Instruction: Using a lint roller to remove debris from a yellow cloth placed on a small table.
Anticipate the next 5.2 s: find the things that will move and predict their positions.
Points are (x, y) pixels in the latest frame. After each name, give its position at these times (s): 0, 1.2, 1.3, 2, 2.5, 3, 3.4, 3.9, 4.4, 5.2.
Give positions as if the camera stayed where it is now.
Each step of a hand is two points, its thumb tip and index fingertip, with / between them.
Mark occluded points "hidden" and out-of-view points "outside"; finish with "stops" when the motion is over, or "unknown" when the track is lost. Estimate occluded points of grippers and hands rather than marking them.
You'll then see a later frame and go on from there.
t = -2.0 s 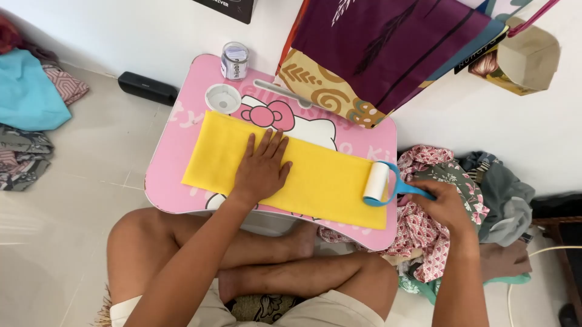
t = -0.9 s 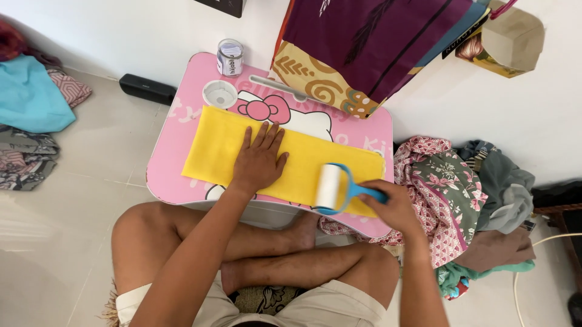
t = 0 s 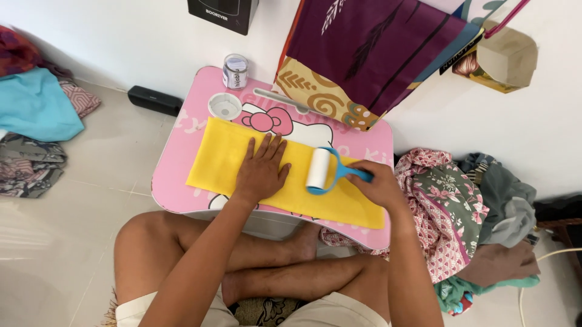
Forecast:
blue lint roller: (331, 171) (382, 207) (389, 211) (276, 176) (239, 166) (221, 180) (258, 167) (216, 139) (317, 133) (352, 171)
left hand: (289, 165)/(284, 143) (289, 166)/(284, 144) (289, 166)/(285, 144) (351, 215)/(338, 201) (353, 215)/(345, 183) (355, 219)/(348, 184) (352, 213)/(342, 188) (335, 211)/(328, 198) (339, 196)/(336, 172) (246, 151)/(236, 129)
right hand: (348, 176)/(349, 167) (398, 216)/(398, 207) (406, 221)/(406, 212) (292, 181)/(289, 170) (259, 174)/(252, 161) (239, 183)/(233, 172) (274, 174)/(268, 162) (234, 144)/(229, 133) (336, 145)/(334, 133) (368, 176)/(367, 168)

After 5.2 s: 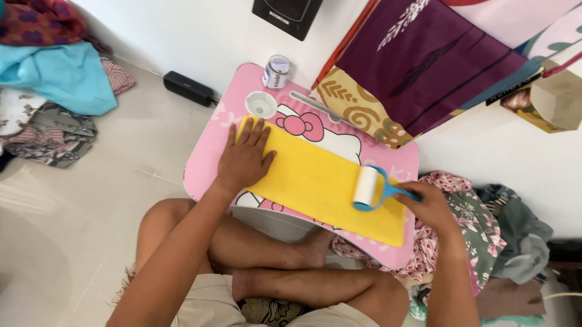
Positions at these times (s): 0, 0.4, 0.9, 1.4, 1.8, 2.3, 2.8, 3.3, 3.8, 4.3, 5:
blue lint roller: (378, 189) (393, 194) (375, 192) (375, 192) (321, 170) (403, 204) (328, 194) (416, 220) outside (551, 128) (551, 128)
left hand: (276, 154)/(269, 130) (258, 133)/(246, 110) (253, 118)/(253, 114) (250, 122)/(250, 103) (270, 144)/(268, 123) (268, 146)/(265, 125) (264, 150)/(260, 126) (261, 151)/(259, 125) (262, 149)/(259, 121) (265, 149)/(260, 125) (255, 138)/(248, 131)
right hand: (394, 196)/(394, 188) (412, 205)/(413, 197) (394, 202)/(394, 193) (393, 203)/(393, 194) (340, 177)/(340, 166) (420, 213)/(420, 204) (346, 201)/(344, 190) (440, 234)/(437, 223) (571, 139)/outside (534, 201)/(539, 201) (387, 190)/(393, 179)

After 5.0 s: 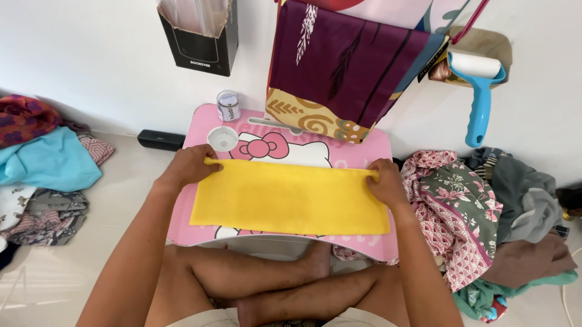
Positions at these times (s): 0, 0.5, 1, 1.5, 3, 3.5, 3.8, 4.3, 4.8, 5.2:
blue lint roller: (479, 84) (479, 84) (479, 84) (479, 84) (479, 84) (479, 84) (479, 84) (514, 80) (309, 206) (374, 216)
yellow cloth: (291, 197) (289, 197) (286, 207) (290, 231) (285, 192) stops
left hand: (220, 167)/(214, 162) (206, 173)/(197, 157) (208, 242)/(219, 215) (177, 225)/(187, 215) unknown
right hand: (366, 181)/(369, 169) (280, 244)/(290, 209) (359, 256)/(366, 219) (408, 247)/(400, 233) (249, 325)/outside (569, 262)/(567, 250) (470, 154)/(472, 154) (502, 111)/(523, 101) (330, 214)/(325, 201) (396, 223)/(389, 213)

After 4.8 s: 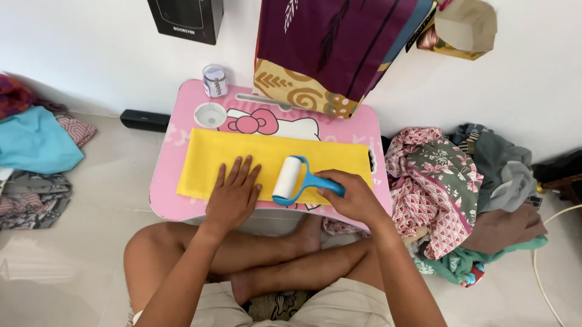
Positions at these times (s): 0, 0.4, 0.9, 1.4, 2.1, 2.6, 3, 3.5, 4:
blue lint roller: (300, 181) (363, 189) (299, 151) (375, 164) (385, 176) (278, 155) (194, 140) (263, 181) (180, 172)
left hand: (261, 185)/(260, 167) (260, 186)/(258, 168) (259, 188)/(257, 167) (259, 190)/(258, 170) (277, 185)/(265, 163) (343, 185)/(333, 165) (338, 183)/(331, 166) (335, 181)/(330, 154) (342, 185)/(331, 159)
right hand: (320, 188)/(316, 176) (385, 196)/(378, 187) (319, 153)/(313, 144) (396, 171)/(393, 160) (408, 193)/(405, 177) (301, 160)/(291, 149) (219, 141)/(206, 130) (288, 186)/(279, 173) (206, 176)/(196, 164)

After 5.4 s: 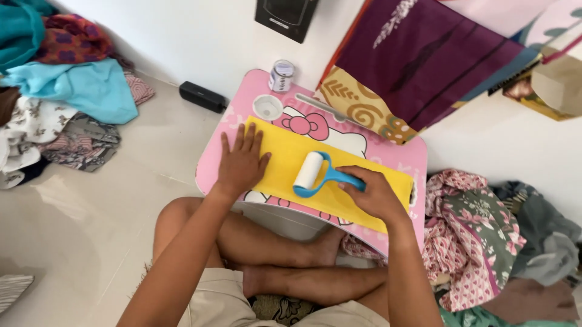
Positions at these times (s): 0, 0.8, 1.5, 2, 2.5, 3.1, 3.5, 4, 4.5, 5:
blue lint roller: (321, 174) (341, 158) (400, 187) (376, 198) (464, 195) (572, 104) (577, 106) (561, 116) stops
yellow cloth: (318, 176) (318, 176) (318, 176) (318, 176) (318, 176) (318, 176) (318, 176) (318, 176) (318, 176) (312, 190)
left hand: (269, 154)/(261, 134) (268, 156)/(259, 134) (269, 158)/(258, 135) (270, 157)/(259, 135) (268, 159)/(258, 133) (266, 158)/(254, 132) (270, 161)/(259, 135) (267, 176)/(250, 154) (236, 203)/(199, 187) (225, 206)/(224, 212)
right hand: (341, 184)/(337, 171) (365, 171)/(360, 157) (420, 204)/(416, 189) (395, 208)/(389, 194) (477, 217)/(487, 198) (559, 134)/outside (563, 132)/outside (396, 210)/(412, 196) (330, 166)/(334, 149) (347, 174)/(347, 158)

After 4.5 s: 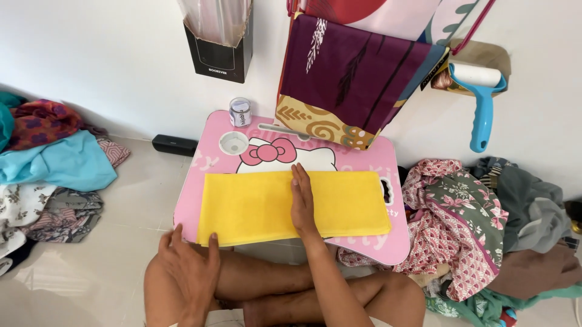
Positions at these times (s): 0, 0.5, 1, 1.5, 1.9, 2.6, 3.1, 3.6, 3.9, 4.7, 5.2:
yellow cloth: (293, 207) (290, 207) (293, 204) (294, 205) (311, 201) (293, 192) (297, 194) stops
left hand: (213, 236)/(175, 228) (204, 241)/(206, 247) (206, 236)/(203, 234) (325, 285)/(326, 258) (335, 249)/(322, 218) (274, 237)/(277, 216) (276, 241)/(278, 217) (273, 240)/(275, 220) (275, 239)/(276, 219) stops
right hand: (295, 181)/(297, 164) (311, 185)/(311, 170) (210, 245)/(207, 215) (217, 220)/(209, 198) (254, 183)/(254, 158) (316, 200)/(322, 185) (331, 216)/(336, 199) (336, 212)/(341, 195) (337, 215)/(341, 200) (341, 203)/(343, 185) (338, 203)/(344, 184)

